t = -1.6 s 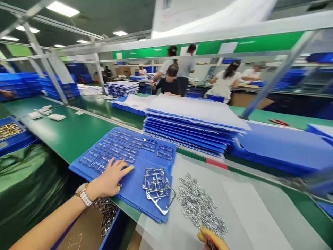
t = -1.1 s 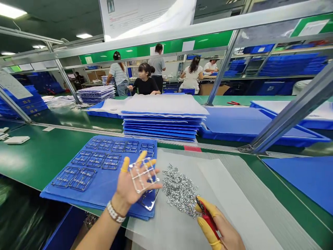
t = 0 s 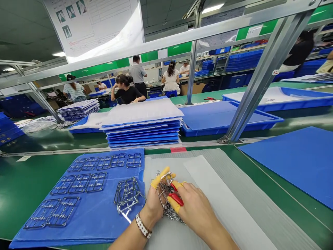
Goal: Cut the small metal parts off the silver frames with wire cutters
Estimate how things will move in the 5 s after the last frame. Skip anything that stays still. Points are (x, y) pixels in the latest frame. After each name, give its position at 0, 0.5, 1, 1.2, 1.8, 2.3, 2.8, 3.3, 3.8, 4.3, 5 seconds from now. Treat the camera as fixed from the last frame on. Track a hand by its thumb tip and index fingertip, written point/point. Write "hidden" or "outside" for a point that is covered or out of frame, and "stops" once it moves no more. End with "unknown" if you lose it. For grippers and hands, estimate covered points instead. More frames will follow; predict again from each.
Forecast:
red-handled wire cutters: (174, 195) (173, 194) (179, 191) (179, 188) (178, 189) (180, 195) (181, 196) (182, 194) (180, 192) (180, 192) (182, 196)
left hand: (162, 177)/(168, 170) (160, 176)/(168, 169) (159, 174)/(171, 172) (160, 174)/(171, 172) (160, 174)/(171, 172) (155, 172)/(167, 170) (152, 171)/(167, 168) stops
right hand: (175, 195)/(174, 190) (175, 195)/(174, 191) (181, 191)/(181, 188) (183, 189)/(182, 185) (183, 189)/(181, 185) (183, 195)/(184, 194) (183, 196)/(183, 193) (184, 193)/(184, 191) (181, 191)/(183, 189) (181, 191)/(182, 189) (184, 196)/(184, 193)

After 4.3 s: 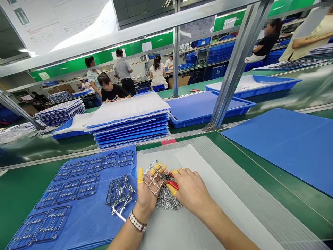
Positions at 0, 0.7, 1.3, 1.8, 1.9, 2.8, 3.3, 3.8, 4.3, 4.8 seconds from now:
red-handled wire cutters: (171, 182) (174, 186) (166, 189) (172, 186) (173, 181) (168, 176) (172, 177) (159, 174) (171, 169) (180, 165)
silver metal frame: (155, 177) (154, 177) (155, 177) (153, 176) (153, 177) (153, 178) (141, 172) (129, 172) (135, 173) (153, 184)
left hand: (142, 167)/(160, 164) (141, 166)/(159, 164) (142, 167)/(158, 164) (139, 166)/(157, 163) (139, 166)/(157, 163) (141, 168)/(154, 162) (125, 167)/(139, 157) (112, 170)/(128, 156) (118, 168)/(135, 155) (140, 167)/(162, 164)
right hand: (172, 181)/(174, 179) (175, 185)/(175, 182) (168, 189)/(168, 185) (172, 187)/(170, 182) (173, 183)/(170, 176) (163, 175)/(166, 162) (169, 178)/(167, 171) (161, 177)/(159, 171) (164, 171)/(164, 165) (171, 166)/(172, 159)

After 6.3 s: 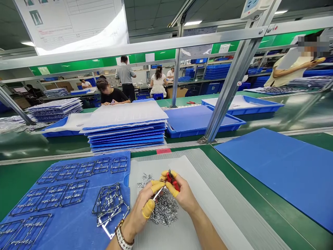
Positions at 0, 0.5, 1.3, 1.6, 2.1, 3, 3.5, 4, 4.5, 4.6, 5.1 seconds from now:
red-handled wire cutters: (173, 181) (169, 181) (157, 192) (161, 186) (171, 179) (170, 181) (170, 180) (168, 179) (158, 189) (161, 186) (155, 181)
silver metal frame: (158, 194) (142, 183) (117, 184) (120, 183) (157, 197) (159, 200) (159, 198) (143, 193) (140, 184) (142, 183) (145, 197)
left hand: (156, 197)/(168, 185) (140, 186)/(149, 179) (104, 177)/(125, 167) (105, 176)/(126, 167) (153, 211)/(161, 188) (158, 221)/(167, 195) (157, 219)/(166, 194) (131, 179)/(151, 175) (133, 181)/(134, 163) (135, 184)/(135, 164) (140, 174)/(163, 185)
right hand: (166, 182)/(163, 174) (166, 183)/(163, 176) (159, 195)/(151, 187) (155, 189)/(154, 182) (165, 179)/(160, 172) (164, 181)/(159, 175) (163, 181)/(158, 175) (161, 178)/(160, 173) (148, 190)/(150, 187) (151, 186)/(153, 184) (157, 185)/(151, 183)

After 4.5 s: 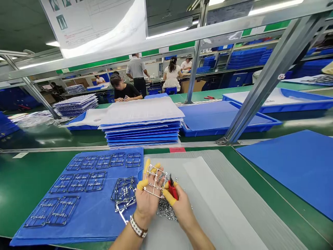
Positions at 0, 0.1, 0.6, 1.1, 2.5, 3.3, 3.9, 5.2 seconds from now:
red-handled wire cutters: (173, 189) (177, 186) (170, 181) (182, 191) (172, 182) (173, 182) (174, 188) (167, 194)
silver metal frame: (155, 181) (158, 181) (161, 196) (157, 188) (162, 183) (163, 183) (159, 181) (158, 180)
left hand: (148, 178)/(149, 161) (151, 182)/(150, 163) (156, 173)/(179, 187) (148, 168)/(157, 163) (152, 169)/(166, 167) (155, 171)/(166, 168) (147, 168)/(161, 164) (146, 169)/(158, 164)
right hand: (163, 188)/(164, 185) (166, 185)/(168, 183) (173, 186)/(167, 183) (172, 190)/(173, 187) (172, 181)/(173, 178) (174, 182)/(176, 180) (175, 189)/(177, 185) (169, 195)/(170, 191)

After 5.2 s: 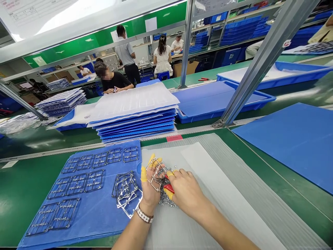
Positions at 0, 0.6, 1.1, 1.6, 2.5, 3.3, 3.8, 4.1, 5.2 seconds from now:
red-handled wire cutters: (168, 185) (177, 181) (183, 180) (190, 180) (174, 178) (171, 178) (177, 172) (176, 171) (176, 176)
silver metal frame: (157, 174) (157, 175) (125, 190) (123, 187) stops
silver metal frame: (131, 153) (131, 153) (131, 153) (130, 155) (164, 172) (164, 172) (164, 173) (163, 173) (161, 171)
left hand: (144, 164)/(155, 156) (146, 166)/(157, 157) (140, 201)/(132, 170) (139, 162)/(139, 145) (155, 159)/(165, 153) (156, 161)/(163, 154) (155, 160)/(168, 156) (155, 160)/(168, 157) (151, 159)/(163, 155)
right hand: (170, 186)/(170, 181) (177, 182)/(174, 175) unknown

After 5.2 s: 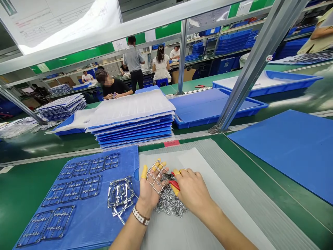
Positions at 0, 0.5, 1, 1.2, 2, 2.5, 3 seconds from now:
red-handled wire cutters: (172, 182) (170, 187) (166, 187) (172, 183) (158, 202) (166, 181) (167, 181)
left hand: (147, 164)/(159, 160) (143, 164)/(154, 159) (144, 164)/(154, 159) (143, 166)/(152, 159) (148, 163)/(159, 158) stops
right hand: (178, 181)/(176, 177) (173, 186)/(172, 179) (173, 187)/(168, 182) (169, 184)/(168, 176) (164, 202)/(153, 195) (166, 180)/(167, 177) (170, 180)/(169, 178)

